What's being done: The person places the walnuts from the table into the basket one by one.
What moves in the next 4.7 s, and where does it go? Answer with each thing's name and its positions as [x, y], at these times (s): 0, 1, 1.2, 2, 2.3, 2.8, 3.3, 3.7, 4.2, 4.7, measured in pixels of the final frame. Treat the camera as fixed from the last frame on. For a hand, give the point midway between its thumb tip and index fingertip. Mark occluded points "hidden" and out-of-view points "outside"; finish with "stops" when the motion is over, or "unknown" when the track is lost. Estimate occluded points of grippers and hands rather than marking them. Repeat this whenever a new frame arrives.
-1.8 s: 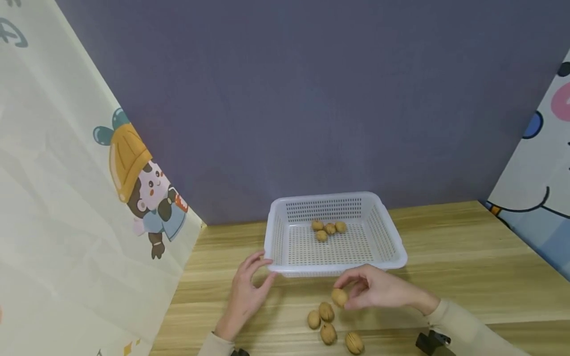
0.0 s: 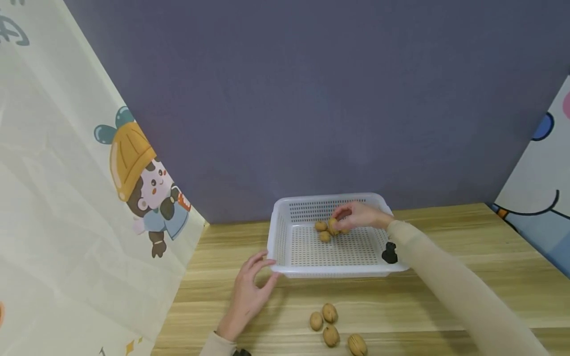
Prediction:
brown walnut: [333, 225] [334, 238] [334, 239] stops
right hand: [336, 225] [338, 239] [338, 238] [335, 217] [339, 238] [347, 296] [354, 336] [356, 343] [360, 351] [361, 346]

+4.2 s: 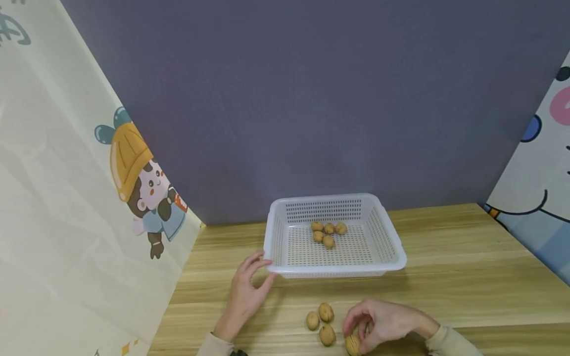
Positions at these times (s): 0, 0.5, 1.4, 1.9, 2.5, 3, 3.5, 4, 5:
brown walnut: [353, 344] [353, 340] [353, 299] [346, 253] [335, 216] [333, 212] [332, 229] [334, 234] [341, 240]
right hand: [357, 347] [358, 342] [360, 301] [353, 253] [338, 214] [336, 213] [338, 229] [338, 234] [340, 221]

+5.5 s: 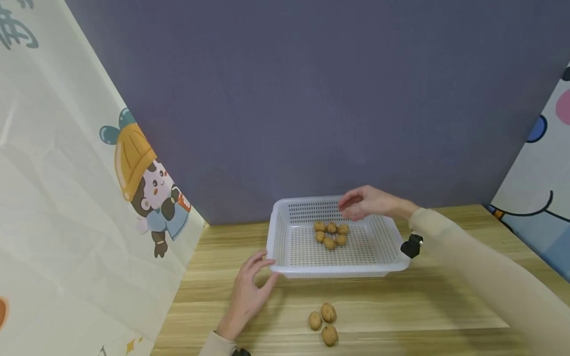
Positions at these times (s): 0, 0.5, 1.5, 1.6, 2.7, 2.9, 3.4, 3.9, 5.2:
brown walnut: [328, 312] [328, 312] [328, 312] [328, 312] [327, 315] [329, 313] [330, 305] [325, 270] [319, 216]
right hand: [343, 212] [340, 246] [339, 313] [338, 314] [332, 319] [333, 318] [335, 307] [332, 272] [321, 215]

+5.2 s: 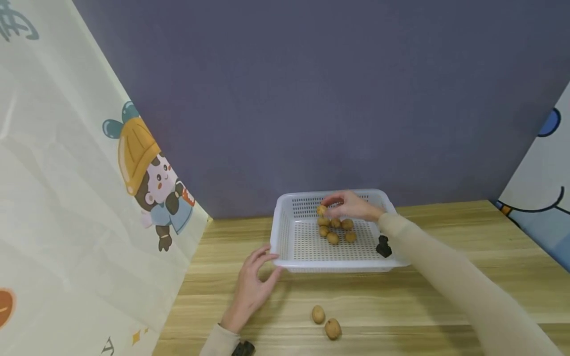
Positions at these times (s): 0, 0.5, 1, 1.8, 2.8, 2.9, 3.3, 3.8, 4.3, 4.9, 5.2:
brown walnut: [322, 212] [319, 229] [320, 235] [318, 240] stops
brown walnut: [333, 328] [333, 328] [333, 328] [333, 328] [333, 328] [333, 328] [333, 328] [332, 329] [334, 332] [337, 310] [336, 279]
right hand: [325, 210] [321, 231] [322, 238] [327, 224] [339, 279] [341, 290] [340, 319] [339, 331] [338, 336] [342, 314] [342, 282]

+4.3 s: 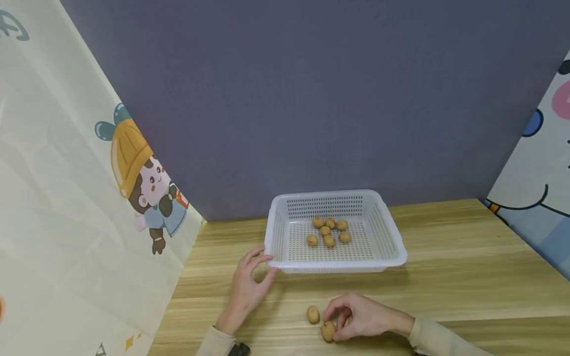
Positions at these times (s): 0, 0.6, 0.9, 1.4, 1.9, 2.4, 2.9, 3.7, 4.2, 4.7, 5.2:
brown walnut: [329, 331] [332, 309] [330, 278] [325, 219] [330, 204] [332, 220] [335, 226] [335, 230] stops
right hand: [332, 335] [336, 313] [336, 281] [331, 220] [334, 204] [335, 219] [338, 225] [336, 215] [328, 235] [321, 299] [313, 323]

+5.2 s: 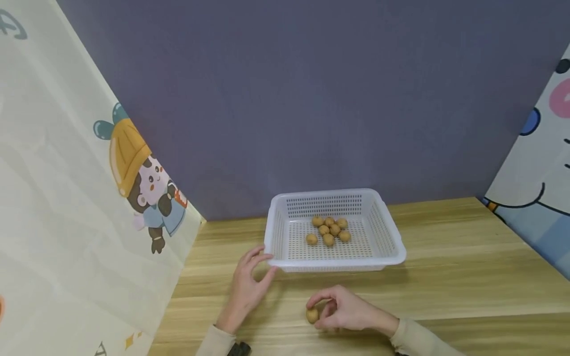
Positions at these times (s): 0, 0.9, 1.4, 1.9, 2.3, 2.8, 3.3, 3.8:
brown walnut: [313, 314] [309, 321] [309, 314] [307, 278] [306, 240] [315, 204] [311, 211] [311, 223]
right hand: [314, 322] [309, 326] [310, 319] [310, 282] [310, 243] [315, 205] [311, 211] [310, 224]

